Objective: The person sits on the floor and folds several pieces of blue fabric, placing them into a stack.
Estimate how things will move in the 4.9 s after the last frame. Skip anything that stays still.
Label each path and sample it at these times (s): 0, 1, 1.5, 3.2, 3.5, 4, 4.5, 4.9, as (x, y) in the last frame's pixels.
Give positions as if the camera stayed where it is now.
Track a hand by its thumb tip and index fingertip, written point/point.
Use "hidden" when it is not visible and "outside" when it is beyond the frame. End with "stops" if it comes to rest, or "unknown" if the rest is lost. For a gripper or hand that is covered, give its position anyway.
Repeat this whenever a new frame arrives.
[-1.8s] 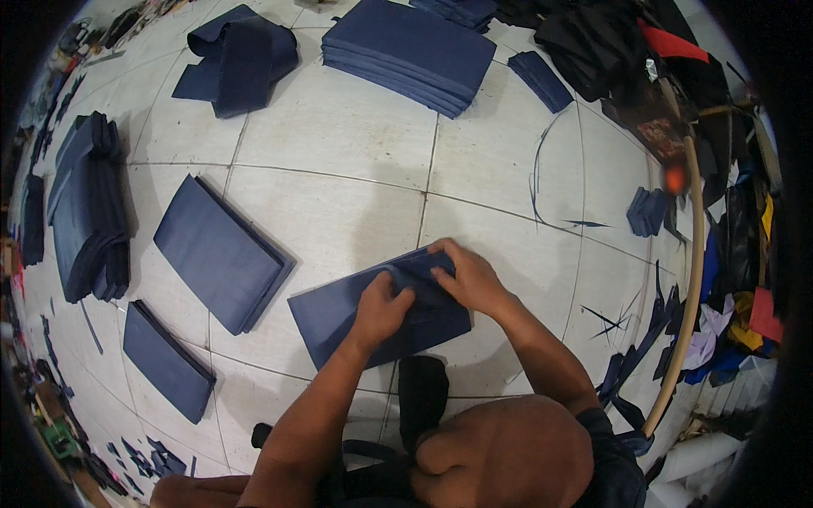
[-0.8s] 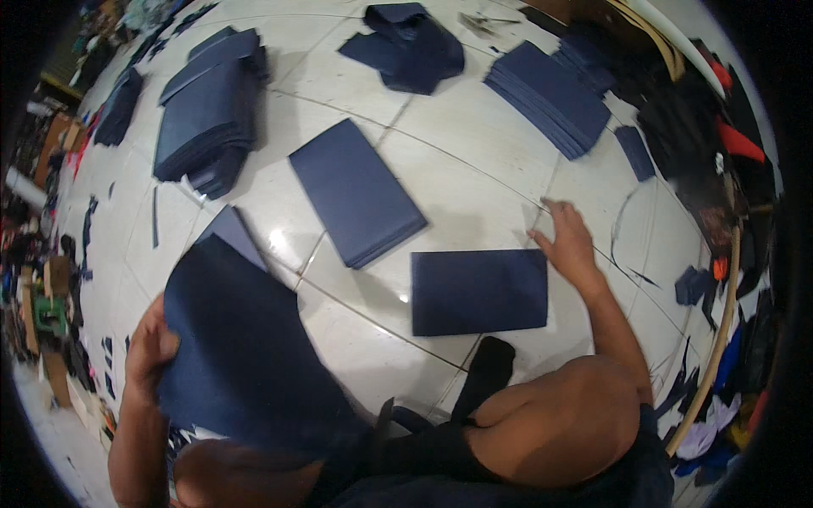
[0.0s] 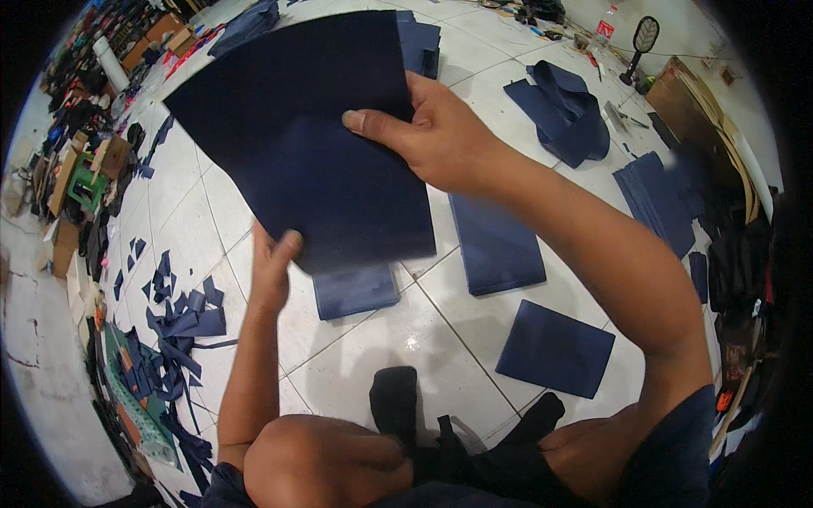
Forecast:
navy fabric sheet: (324, 146) (346, 251) (364, 246) stops
stack of navy fabric sheets: (555, 349) (555, 349) (547, 355) (536, 358) (537, 358) stops
left hand: (278, 218)/(277, 199) (325, 264)/(322, 270) (450, 302)/(447, 286) (584, 353)/(574, 359) stops
right hand: (355, 127)/(352, 108) (556, 270)/(557, 253) (597, 367)/(607, 356) (585, 364)/(585, 363) (588, 363)/(587, 360) (595, 354)/(589, 363) (612, 348)/(615, 355) (593, 358)/(593, 365)

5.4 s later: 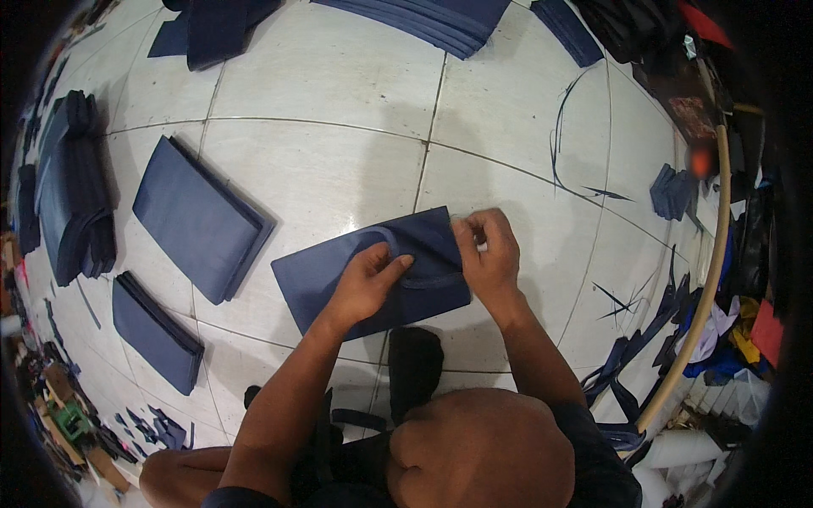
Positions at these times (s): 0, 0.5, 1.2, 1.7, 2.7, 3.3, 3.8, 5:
right hand: (452, 226)/(464, 225) (433, 239)/(440, 250) (425, 255)/(437, 254) (429, 261)/(446, 249) (427, 261)/(444, 257) (427, 264)/(442, 257) (443, 219)/(457, 231) (431, 251)/(443, 253)

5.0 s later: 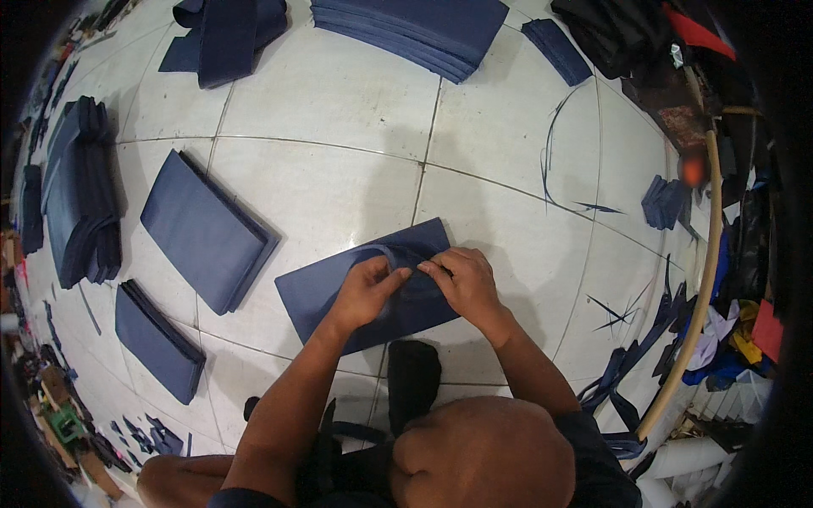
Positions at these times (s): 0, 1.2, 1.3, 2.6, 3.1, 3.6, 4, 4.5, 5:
right hand: (424, 267)/(436, 269) (429, 267)/(443, 258) (419, 281)/(434, 273) (452, 227)/(464, 229) (428, 252)/(439, 261) (422, 276)/(434, 272) (426, 268)/(434, 269) (436, 242)/(440, 246) (421, 279)/(436, 262)

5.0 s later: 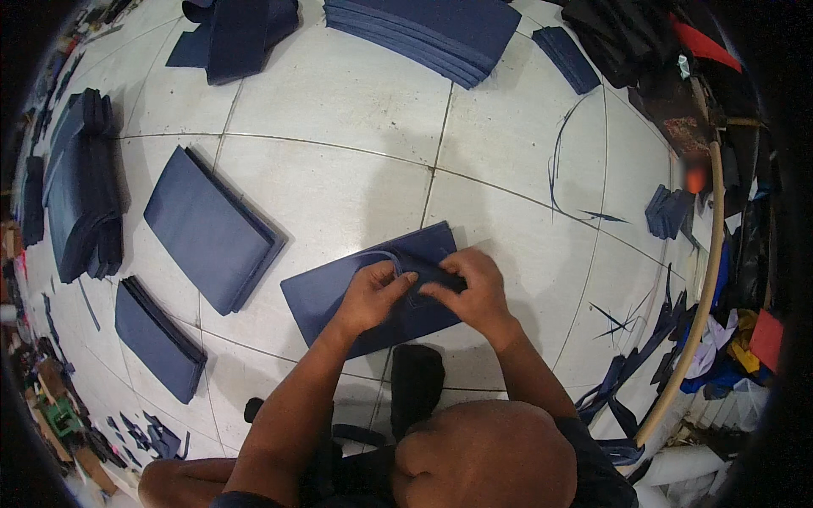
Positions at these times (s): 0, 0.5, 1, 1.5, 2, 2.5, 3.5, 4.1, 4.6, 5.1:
right hand: (429, 283)/(445, 267) (463, 242)/(472, 239) (433, 271)/(439, 273) (434, 281)/(452, 267) (443, 253)/(449, 256) (431, 281)/(440, 278) (437, 268)/(447, 277) (434, 290)/(445, 278) (453, 256)/(469, 246) (451, 245)/(454, 247)

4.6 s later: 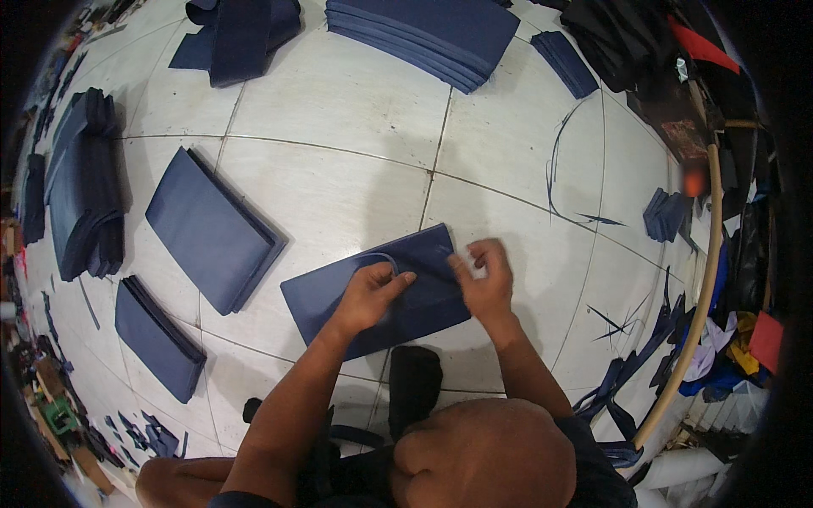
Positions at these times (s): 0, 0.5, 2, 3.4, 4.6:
right hand: (451, 258)/(468, 249) (450, 247)/(453, 250) (425, 295)/(435, 282) (435, 273)/(441, 272) (431, 276)/(438, 275)

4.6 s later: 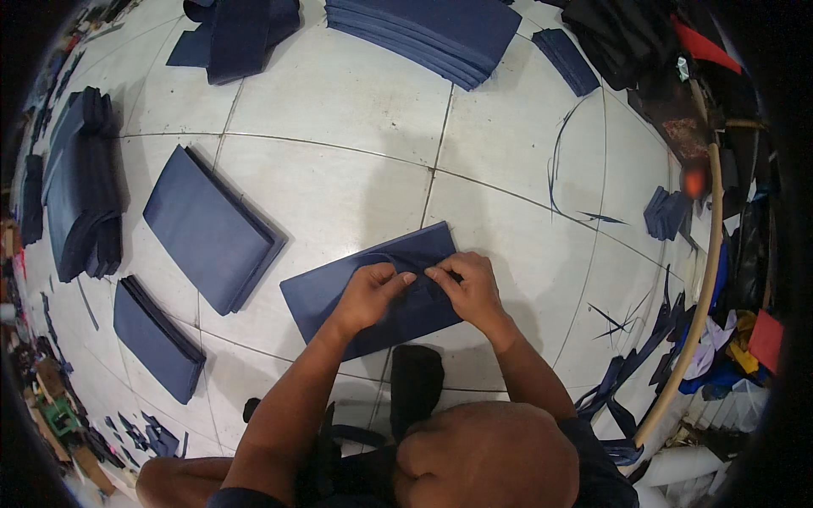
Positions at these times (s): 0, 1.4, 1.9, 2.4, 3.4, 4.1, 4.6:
left hand: (412, 276)/(397, 294) (410, 277)/(395, 294) (411, 277)/(393, 295) (415, 276)/(396, 294) (411, 273)/(391, 292) (402, 266)/(405, 253) (376, 308)/(382, 280)
right hand: (432, 274)/(438, 273) (426, 273)/(435, 269) (433, 274)/(448, 264) (453, 250)/(461, 244) (426, 278)/(433, 277) (454, 260)/(471, 248) (443, 277)/(448, 257)

